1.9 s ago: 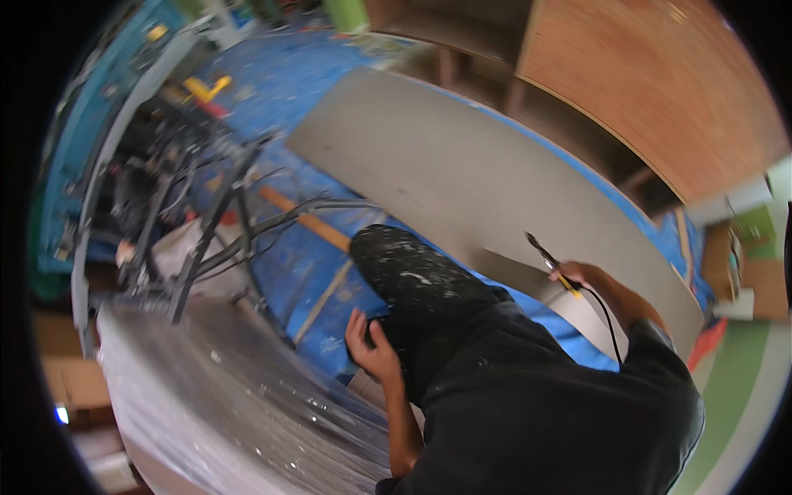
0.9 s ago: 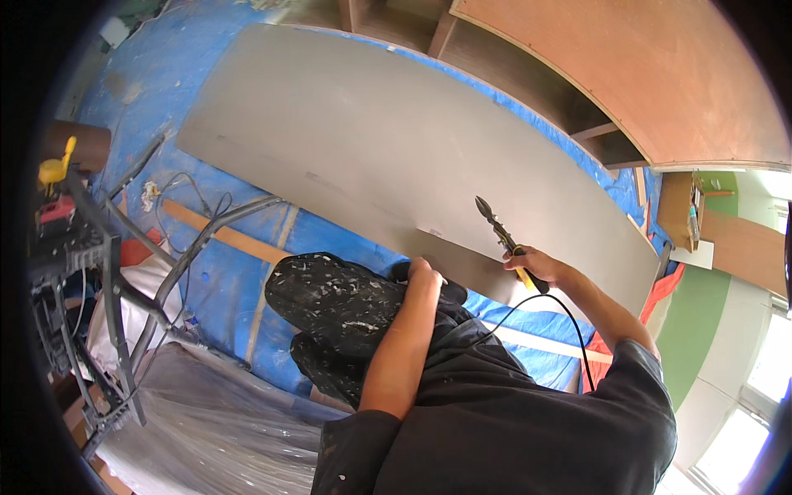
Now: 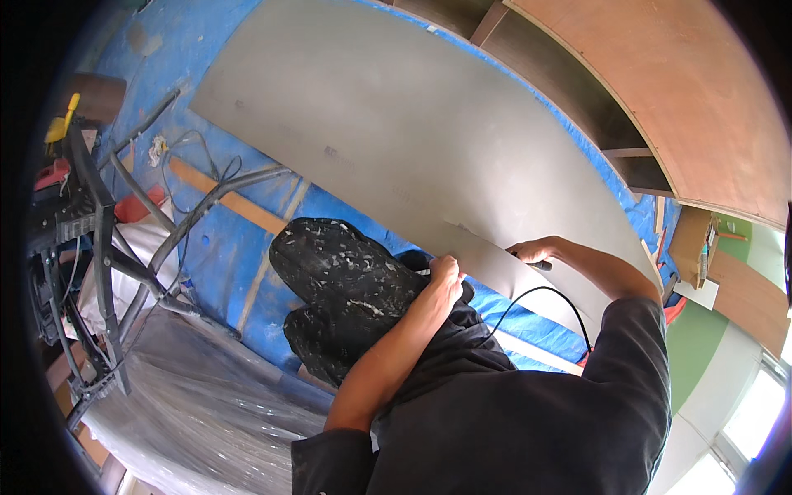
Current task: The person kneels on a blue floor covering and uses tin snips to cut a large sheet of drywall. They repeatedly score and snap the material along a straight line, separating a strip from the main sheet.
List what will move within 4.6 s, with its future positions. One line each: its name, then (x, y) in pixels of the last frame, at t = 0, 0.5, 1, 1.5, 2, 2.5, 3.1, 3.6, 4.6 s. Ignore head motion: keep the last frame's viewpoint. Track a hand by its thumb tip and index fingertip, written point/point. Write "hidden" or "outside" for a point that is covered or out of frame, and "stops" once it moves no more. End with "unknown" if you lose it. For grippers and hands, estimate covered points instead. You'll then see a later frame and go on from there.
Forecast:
yellow and black tin snips: (522, 255) (487, 239) (477, 235) (470, 234) (468, 232) (467, 233) (467, 233) (467, 235) (458, 230)
right hand: (512, 270)/(500, 264) (489, 262)/(481, 257) (479, 260)/(476, 255) (475, 260)/(470, 257) (474, 261)/(472, 258) (477, 256)/(478, 258) (475, 259)/(476, 259) (478, 256)/(478, 256) (467, 258)/(464, 258)

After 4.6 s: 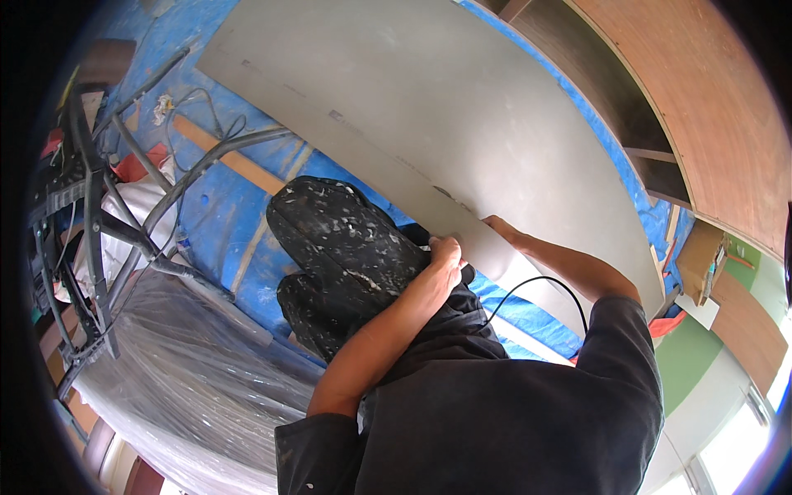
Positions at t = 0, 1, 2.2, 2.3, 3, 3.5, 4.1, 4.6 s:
yellow and black tin snips: (467, 208) (464, 204) (471, 208) (470, 207) (464, 205) (461, 203) (456, 200) (451, 197)
right hand: (472, 238)/(470, 237) (467, 232)/(467, 229) (469, 230)/(464, 223) (469, 231)/(464, 223) (464, 229)/(466, 222) (466, 224)/(466, 218) (461, 224)/(463, 217) (454, 222)/(454, 214)

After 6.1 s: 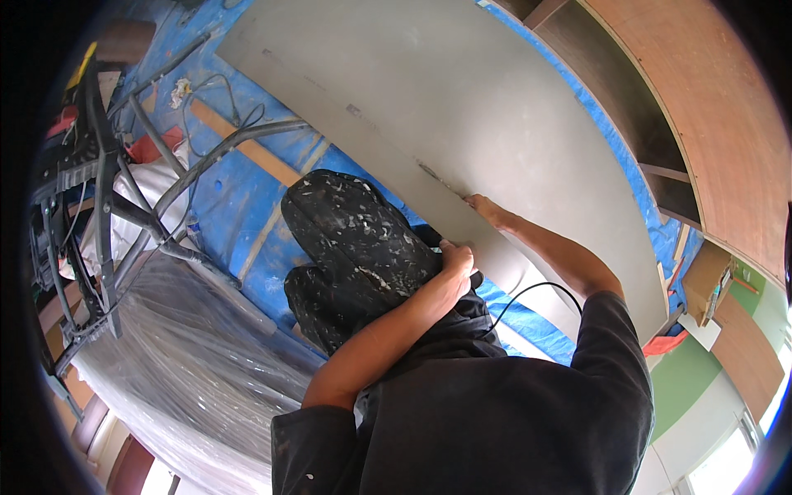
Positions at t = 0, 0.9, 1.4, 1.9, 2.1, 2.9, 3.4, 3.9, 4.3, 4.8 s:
yellow and black tin snips: (452, 189) (453, 189) (454, 191) (449, 185) (446, 185) (441, 182) (438, 179) stops
right hand: (456, 216)/(460, 214) (454, 219)/(458, 209) (451, 215)/(456, 206) (449, 212)/(455, 200) (446, 210)/(451, 202) (442, 207)/(447, 205) (437, 207)/(441, 203) (434, 208)/(438, 202) (431, 205)/(436, 199) (432, 200)/(437, 193)

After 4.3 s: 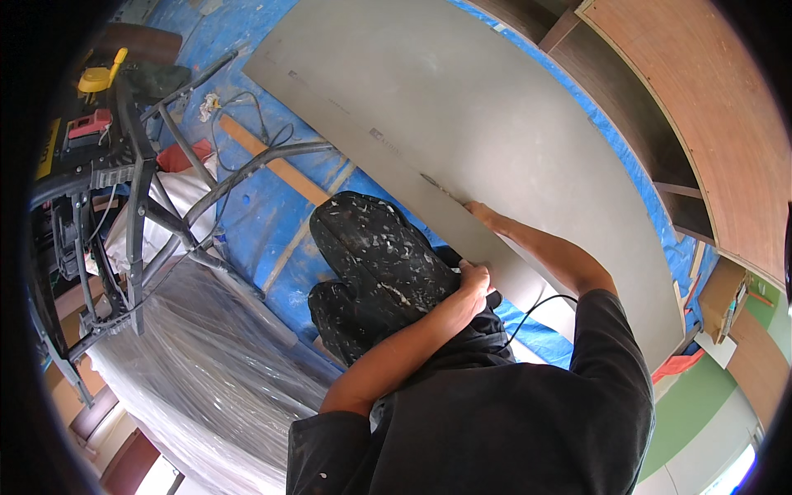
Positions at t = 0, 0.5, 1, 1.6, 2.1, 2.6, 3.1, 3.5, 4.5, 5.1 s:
yellow and black tin snips: (455, 199) (454, 198) (452, 196) (539, 206) (459, 204) (389, 252) (376, 295) (439, 214) (413, 96) (478, 208)
large gray sheet: (484, 151) (484, 151) (484, 146) (461, 123) (327, 126) (327, 126) (327, 126) (327, 126) (327, 126) (449, 137)
left hand: (487, 268)/(479, 256) (487, 269)/(480, 257) (485, 266)/(477, 255) (495, 232)/(490, 237) (470, 228)/(470, 195) (383, 274)/(396, 250) (379, 349)/(363, 286) (380, 335)/(370, 273) (362, 205)/(380, 210) (395, 186)/(408, 189)
right hand: (452, 227)/(457, 221) (453, 222)/(458, 215) (454, 223)/(455, 218) (548, 231)/(554, 225) (462, 243)/(456, 186) (396, 271)/(381, 230) (402, 319)/(388, 269) (423, 269)/(428, 229) (412, 127)/(415, 115) (478, 226)/(486, 227)

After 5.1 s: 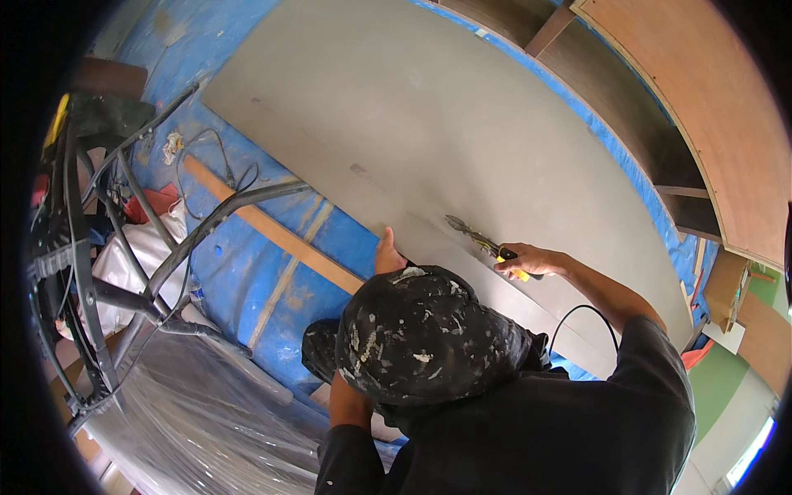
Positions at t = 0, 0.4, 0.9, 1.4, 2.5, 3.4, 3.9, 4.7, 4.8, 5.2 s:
yellow and black tin snips: (490, 246) (470, 248) (458, 238) (455, 243) (454, 240) (453, 238) (453, 238) (445, 232) stops
large gray sheet: (458, 167) (463, 180) (455, 179) (443, 173) (436, 168) (441, 175) (440, 174) stops
right hand: (493, 267)/(499, 266) (468, 256)/(478, 262) (460, 243)/(469, 254) (461, 259)/(467, 256) (455, 264)/(455, 262) (454, 266)/(448, 262) (454, 266)/(452, 266) (446, 256)/(444, 256) stops

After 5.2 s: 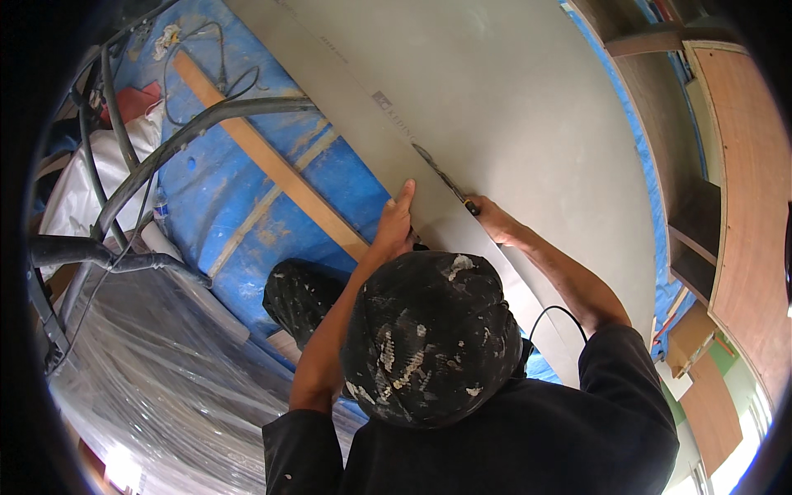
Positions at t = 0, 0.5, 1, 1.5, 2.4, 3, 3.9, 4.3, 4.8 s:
yellow and black tin snips: (455, 191) (453, 185) (448, 178) (447, 175) (440, 170) (441, 166) (438, 160) (434, 155) (432, 152)
right hand: (450, 216)/(449, 217) (449, 209)/(449, 212) (442, 209)/(437, 204) (442, 198)/(441, 199) (435, 199)/(431, 196) (438, 188)/(438, 192) (436, 178)/(440, 185) (431, 175)/(431, 179) (427, 171)/(428, 176)

